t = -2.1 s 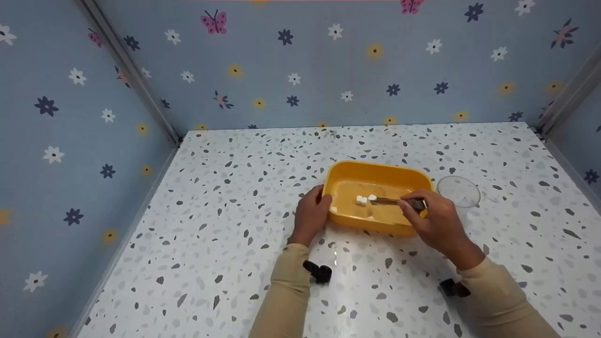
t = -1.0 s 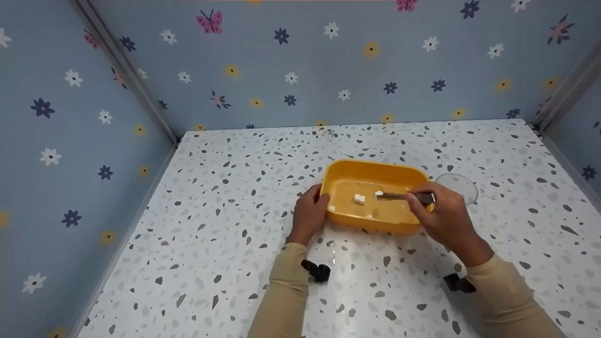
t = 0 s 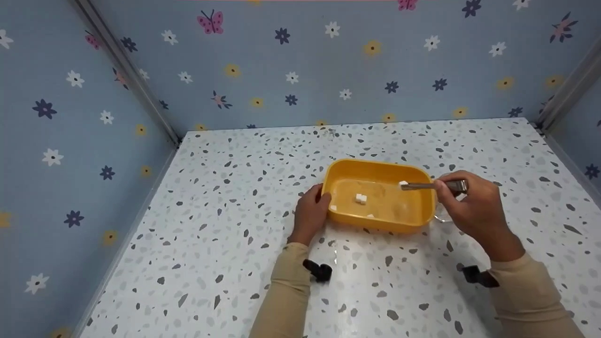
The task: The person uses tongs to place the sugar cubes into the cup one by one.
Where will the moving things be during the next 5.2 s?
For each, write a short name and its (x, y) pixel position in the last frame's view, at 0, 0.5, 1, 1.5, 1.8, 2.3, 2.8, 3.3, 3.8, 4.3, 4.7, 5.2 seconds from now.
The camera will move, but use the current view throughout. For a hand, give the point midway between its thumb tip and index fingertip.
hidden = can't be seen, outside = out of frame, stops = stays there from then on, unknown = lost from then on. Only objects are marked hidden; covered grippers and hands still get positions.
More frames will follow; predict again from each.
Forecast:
metal tongs: (433, 186) (446, 182) (465, 178) (476, 177) (480, 176) (473, 182) (468, 184) (468, 184) (476, 182) (475, 183) (475, 180) (472, 177)
white sugar cube: (403, 184) (413, 181) (429, 178) (439, 179) (448, 179) hidden hidden hidden hidden hidden hidden hidden
right hand: (430, 179) (443, 175) (465, 170) (477, 169) (479, 168) (472, 172) (463, 176) (464, 175) (474, 174) (474, 175) (478, 170) (477, 168)

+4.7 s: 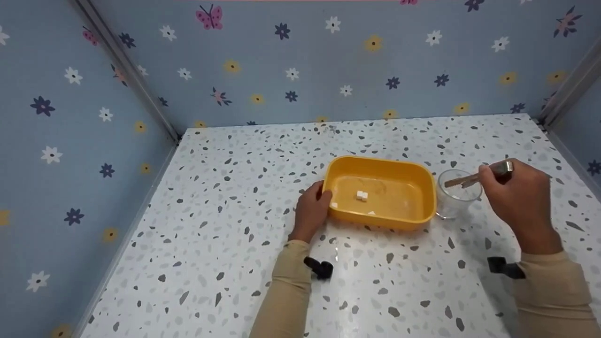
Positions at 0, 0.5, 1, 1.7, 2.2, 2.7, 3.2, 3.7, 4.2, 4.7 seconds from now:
metal tongs: (477, 177) (474, 174) (463, 175) (455, 173) (427, 178) (403, 186) (391, 192) (386, 193) (382, 196) (383, 198)
right hand: (480, 167) (479, 165) (467, 166) (457, 164) (427, 168) (404, 181) (390, 186) (382, 188) (375, 193) (376, 195)

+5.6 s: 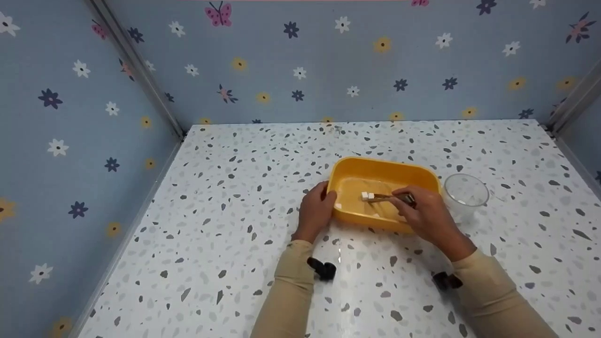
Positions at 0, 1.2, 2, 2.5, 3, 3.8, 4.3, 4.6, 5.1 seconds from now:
metal tongs: (391, 198) (393, 197) (399, 198) (404, 198) (412, 193) (427, 189) (441, 184) (448, 182) (468, 178)
white sugar cube: (371, 196) (373, 195) (377, 199) (382, 199) (386, 195) (402, 189) (414, 185) (421, 184) (436, 180)
right hand: (385, 195) (386, 195) (393, 193) (401, 191) (408, 187) (425, 179) (439, 175) (446, 172) (464, 168)

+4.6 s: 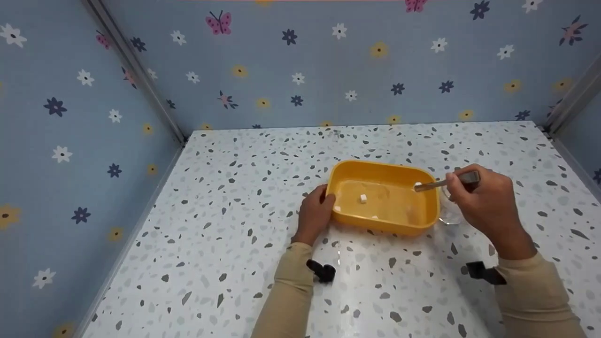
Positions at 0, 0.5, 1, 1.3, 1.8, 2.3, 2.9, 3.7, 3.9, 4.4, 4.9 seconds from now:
metal tongs: (445, 183) (464, 178) (477, 176) (482, 175) (490, 175) (488, 176) (478, 181) (476, 182) (475, 181) (474, 177) (443, 185)
white sugar cube: (418, 185) (433, 181) (443, 179) (449, 178) (456, 178) (458, 181) hidden hidden hidden hidden hidden
right hand: (442, 173) (460, 168) (475, 165) (481, 164) (491, 164) (486, 165) (476, 171) (473, 173) (475, 170) (477, 165) (444, 174)

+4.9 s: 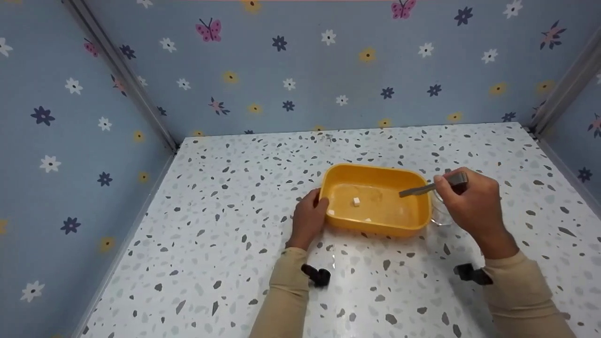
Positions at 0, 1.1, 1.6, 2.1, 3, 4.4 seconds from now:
metal tongs: (433, 187) (381, 203) (377, 206) (377, 207) (379, 206) (383, 206)
right hand: (434, 176) (375, 201) (369, 205) (370, 204) (372, 202) (379, 200)

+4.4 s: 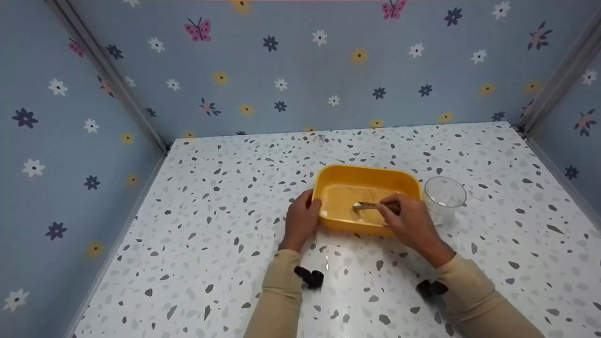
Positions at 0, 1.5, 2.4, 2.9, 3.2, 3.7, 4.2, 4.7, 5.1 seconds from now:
metal tongs: (376, 207) (384, 201) (399, 194) (411, 187) (419, 184) (434, 179) (450, 176) (466, 173) (464, 180)
white sugar cube: (356, 205) (364, 200) (376, 194) (386, 188) hidden hidden hidden hidden hidden
right hand: (372, 200) (379, 196) (395, 190) (408, 181) (417, 177) (433, 172) (449, 167) (465, 165) (462, 170)

